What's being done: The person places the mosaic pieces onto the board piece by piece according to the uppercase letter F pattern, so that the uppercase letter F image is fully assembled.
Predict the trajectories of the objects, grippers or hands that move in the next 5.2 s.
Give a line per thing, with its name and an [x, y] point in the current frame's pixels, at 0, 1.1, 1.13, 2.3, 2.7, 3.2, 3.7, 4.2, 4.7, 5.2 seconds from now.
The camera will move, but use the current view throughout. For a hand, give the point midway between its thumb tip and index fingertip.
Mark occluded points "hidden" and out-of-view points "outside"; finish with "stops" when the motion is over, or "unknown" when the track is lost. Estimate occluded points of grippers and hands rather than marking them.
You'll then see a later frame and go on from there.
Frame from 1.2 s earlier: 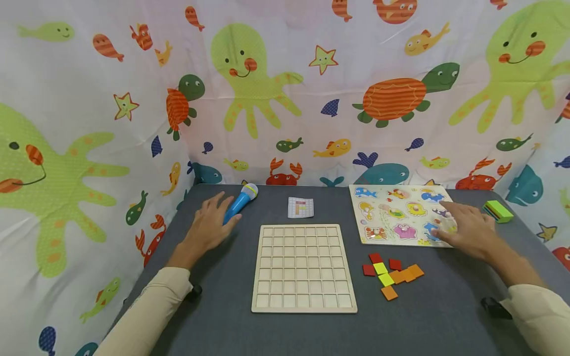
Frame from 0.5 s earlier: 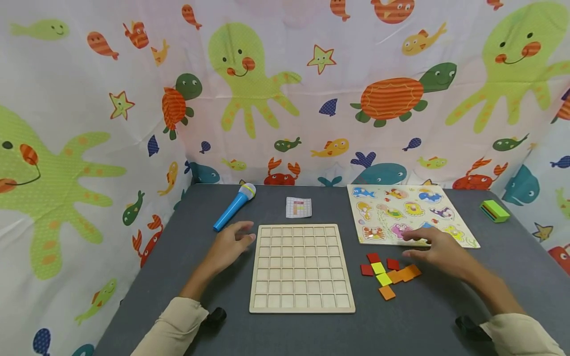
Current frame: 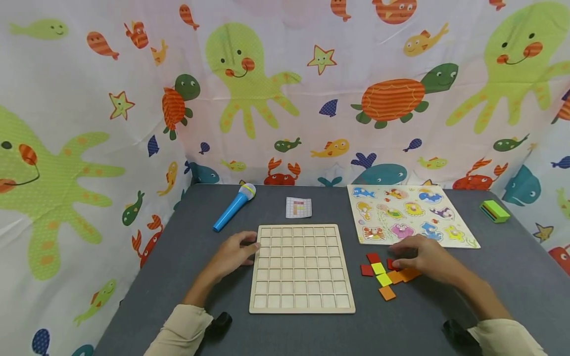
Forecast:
red square mosaic tile: [392, 264] [392, 262] [392, 261] [358, 247] [340, 247] [322, 253] [313, 245] [304, 242] [292, 241] [287, 240]
right hand: [390, 256] [390, 261] [390, 261] [357, 247] [340, 246] [323, 251] [314, 244] [305, 241] [294, 240] [289, 239]

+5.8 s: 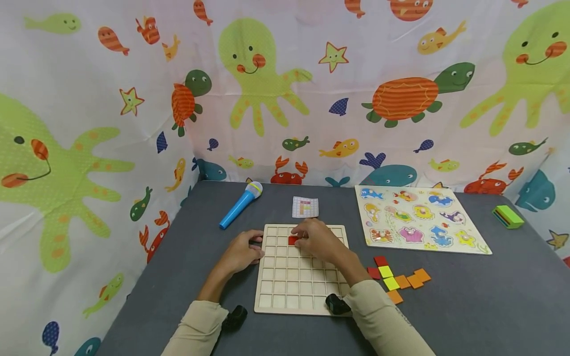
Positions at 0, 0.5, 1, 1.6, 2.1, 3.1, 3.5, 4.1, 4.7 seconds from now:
right hand: [295, 239] [298, 240] [315, 244] [339, 249] [355, 253] [365, 265] stops

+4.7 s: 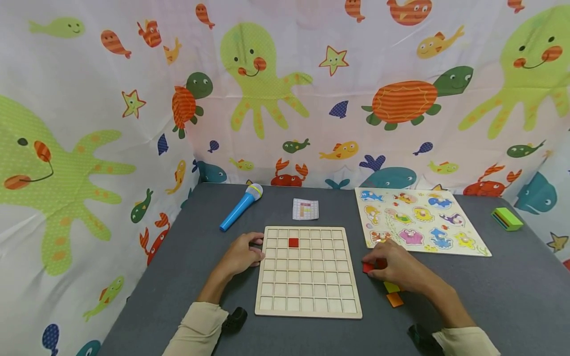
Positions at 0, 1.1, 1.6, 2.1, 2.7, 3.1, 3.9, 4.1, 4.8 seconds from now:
red square mosaic tile: [367, 267] [352, 259] [337, 251] [325, 248] [313, 244] [310, 244] [305, 242] stops
right hand: [364, 268] [352, 259] [337, 250] [325, 249] [315, 245] [313, 243] [307, 241] stops

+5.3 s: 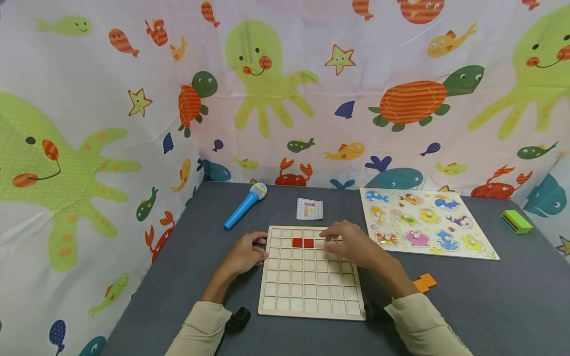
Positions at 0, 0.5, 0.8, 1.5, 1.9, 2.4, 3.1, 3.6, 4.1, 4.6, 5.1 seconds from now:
red square mosaic tile: [388, 265] [388, 265] [388, 265] [388, 265] [388, 265] [388, 265] [383, 266] [380, 266] [378, 266] [376, 265] [371, 261]
right hand: [325, 241] [340, 246] [351, 248] [368, 252] [373, 254] [379, 259] [378, 264] [378, 267] [376, 266] [374, 266] [368, 262]

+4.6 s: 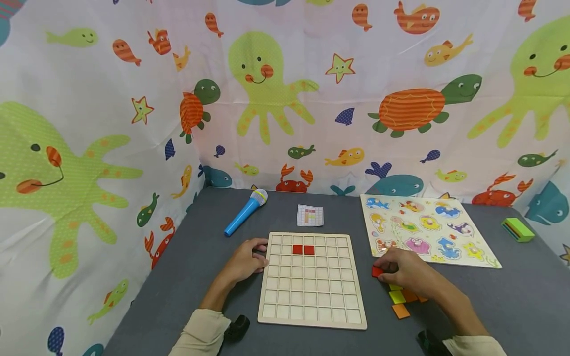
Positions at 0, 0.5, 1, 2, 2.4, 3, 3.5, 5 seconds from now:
red square mosaic tile: [377, 272] [371, 268] [359, 265] [334, 257] [326, 252] [321, 249] stops
right hand: [375, 273] [369, 269] [357, 265] [332, 256] [327, 251] [321, 248] [321, 248] [346, 261]

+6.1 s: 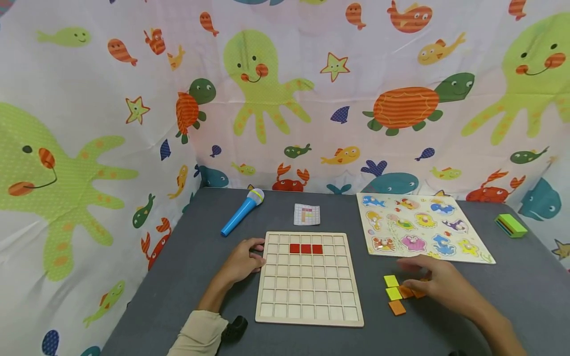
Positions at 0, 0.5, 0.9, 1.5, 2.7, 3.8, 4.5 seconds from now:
orange square mosaic tile: [426, 283] [426, 283] [426, 283] [428, 287] [409, 273] [369, 264] [349, 260]
right hand: [399, 272] [413, 274] [416, 278] [425, 279] [405, 274] [366, 263] [348, 260]

